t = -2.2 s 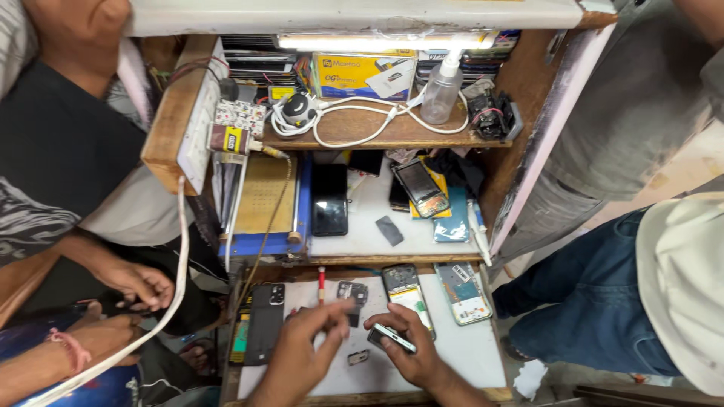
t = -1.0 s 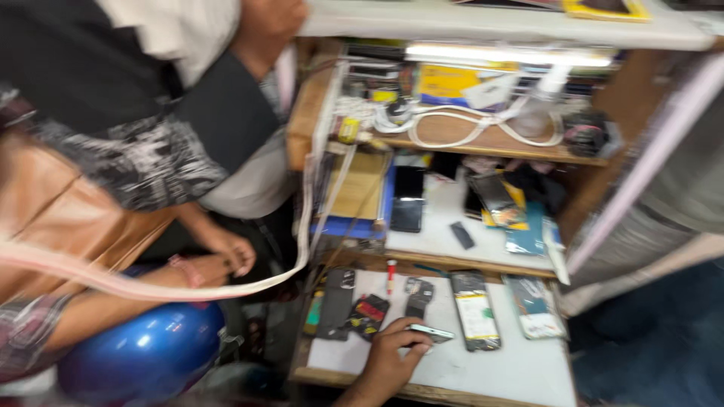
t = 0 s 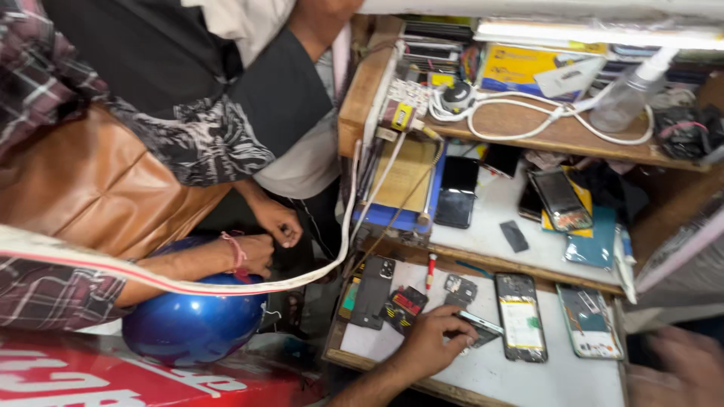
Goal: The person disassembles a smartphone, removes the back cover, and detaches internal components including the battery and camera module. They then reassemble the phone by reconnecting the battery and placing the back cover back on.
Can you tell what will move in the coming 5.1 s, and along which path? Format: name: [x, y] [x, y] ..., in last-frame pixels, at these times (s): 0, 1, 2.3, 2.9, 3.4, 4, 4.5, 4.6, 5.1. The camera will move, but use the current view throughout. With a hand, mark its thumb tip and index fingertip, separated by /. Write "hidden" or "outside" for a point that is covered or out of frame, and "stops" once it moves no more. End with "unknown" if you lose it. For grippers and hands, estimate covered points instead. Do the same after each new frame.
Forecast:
opened mint-green smartphone with exposed black battery: [476, 329] [471, 322] [467, 327] [460, 337] [468, 335] [478, 333] [473, 334] stops
right hand: [581, 323]/[602, 297] [472, 322]/[472, 312] [466, 334]/[465, 310] [449, 343]/[442, 329] [461, 329]/[455, 318] [468, 331]/[468, 309] [461, 343]/[464, 313] stops

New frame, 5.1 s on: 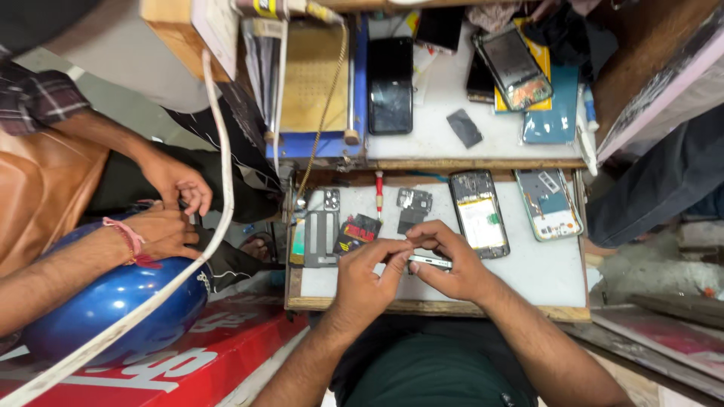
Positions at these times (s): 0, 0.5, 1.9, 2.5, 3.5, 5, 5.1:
opened mint-green smartphone with exposed black battery: [425, 259] [427, 250] [429, 254] [435, 285] [463, 264] hidden hidden
left hand: [404, 255]/[405, 247] [403, 247]/[407, 241] [403, 281]/[407, 274] [370, 196]/[369, 192] [358, 142]/[355, 135] outside outside
right hand: [417, 268]/[413, 237] [415, 251]/[412, 223] [417, 259]/[412, 252] [419, 292]/[416, 284] [449, 264]/[450, 255] [425, 269]/[427, 263] [425, 268]/[428, 262]

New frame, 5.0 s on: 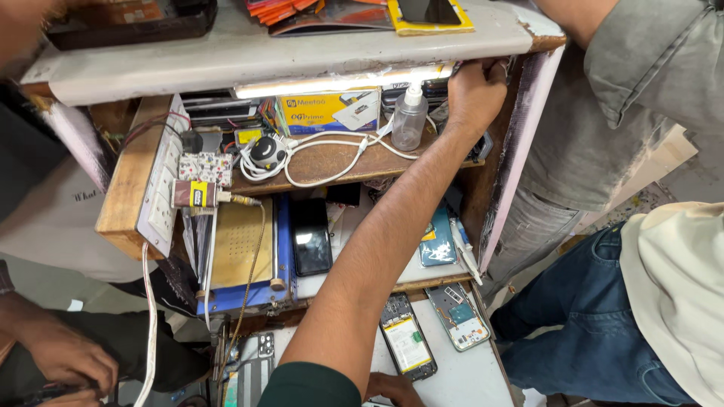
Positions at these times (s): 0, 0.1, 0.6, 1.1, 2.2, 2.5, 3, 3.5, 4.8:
opened mint-green smartphone with exposed black battery: hidden hidden hidden [374, 389] [345, 376] [355, 324] [385, 330] [366, 347] [333, 332]
left hand: [503, 60]/[501, 59] [505, 57]/[504, 53] [496, 118]/[495, 109] [232, 346]/[224, 343] [307, 374]/[312, 370] [320, 356]/[323, 352] [359, 371]/[361, 365] [344, 383]/[345, 383] [299, 379]/[304, 377]
right hand: outside/[362, 404] outside/[362, 402] outside/[363, 403] [368, 391]/[363, 369] [351, 365]/[329, 353] [396, 312]/[371, 299] [408, 306]/[389, 290] [388, 327]/[359, 321] [354, 309]/[324, 307]

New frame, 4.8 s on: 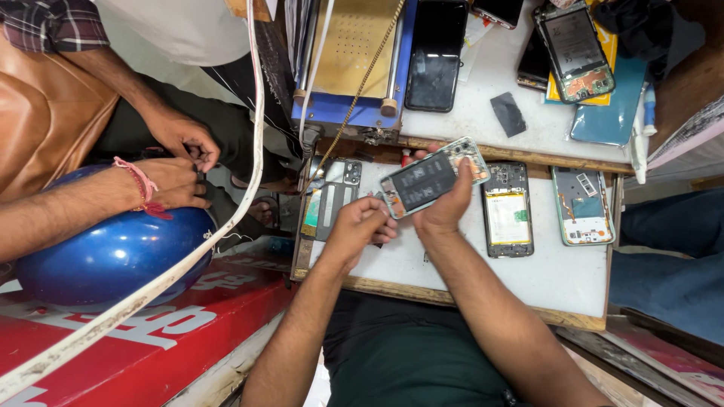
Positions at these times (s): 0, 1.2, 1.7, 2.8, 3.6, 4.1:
opened mint-green smartphone with exposed black battery: [433, 179] [449, 187] [447, 189] [479, 201] [494, 203] [509, 194]
left hand: [385, 212]/[389, 213] [415, 244]/[401, 214] [424, 252]/[403, 215] [401, 223]/[394, 208] [362, 138]/[359, 129] [440, 259]/[441, 248]
right hand: [469, 161]/[432, 149] [520, 174]/[483, 134] [491, 177]/[483, 129] [532, 186]/[481, 157] [553, 186]/[503, 153] [573, 198]/[524, 149]

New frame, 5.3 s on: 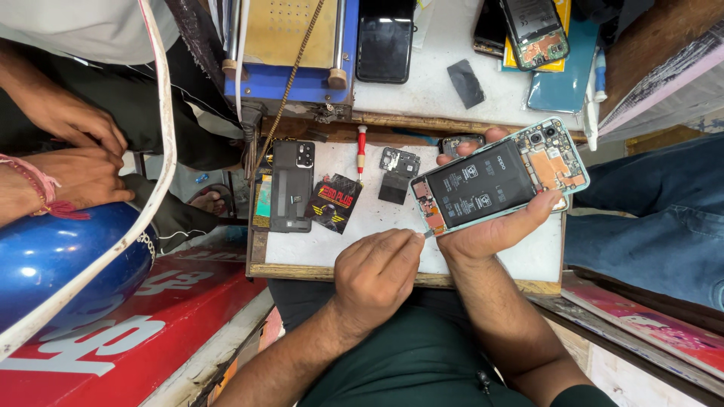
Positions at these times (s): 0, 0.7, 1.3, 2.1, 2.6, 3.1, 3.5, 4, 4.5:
opened mint-green smartphone with exposed black battery: [498, 177] [489, 173] [464, 194] [460, 252] [461, 212] [425, 190] [405, 221] [438, 220] [423, 215]
thin metal pin tool: [427, 234] [411, 240] [383, 226] hidden hidden hidden hidden hidden hidden
left hand: [414, 245]/[417, 233] [423, 235]/[424, 224] [383, 228]/[388, 226] unknown
right hand: [566, 192]/[498, 137] [552, 172]/[494, 132] [516, 195]/[457, 156] [509, 223]/[469, 193] [501, 201]/[481, 161] [459, 180]/[441, 148] [450, 170]/[404, 175] [459, 184]/[422, 178] [442, 185]/[410, 181]

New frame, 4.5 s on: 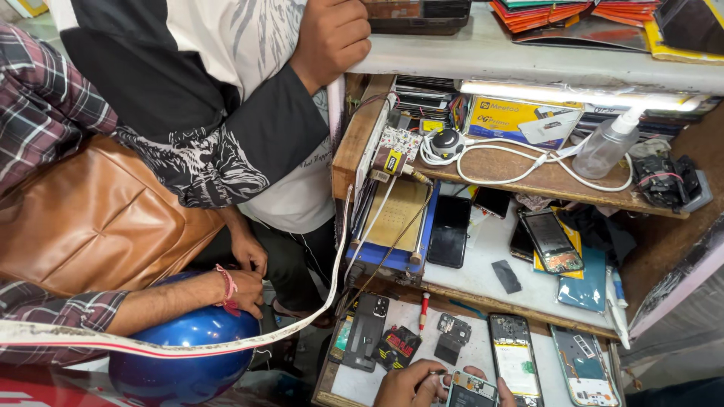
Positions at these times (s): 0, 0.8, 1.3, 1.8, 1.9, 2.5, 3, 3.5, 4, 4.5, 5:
opened mint-green smartphone with exposed black battery: [473, 392] [477, 386] [480, 381] [478, 382] [485, 378] [492, 368] [497, 360] [490, 364] [498, 386] outside [482, 401]
left hand: [430, 372]/[438, 372] [366, 63]/[364, 59] [465, 349]/[463, 344] [448, 362]/[446, 358] [463, 377]/[460, 372] [542, 356]/[543, 352] [426, 356]/[429, 351] [439, 363]/[438, 364] [448, 347]/[449, 338] [581, 299]/[580, 287] [723, 255]/outside
right hand: [493, 369]/[462, 360] [497, 361]/[465, 350] [497, 347]/[467, 338] [504, 353]/[475, 343] [512, 356]/[483, 345] [536, 361]/[504, 344] [523, 344]/[490, 332] [524, 349]/[492, 338] [538, 368]/[504, 355] [499, 389]/[463, 379] [516, 379]/[478, 372]

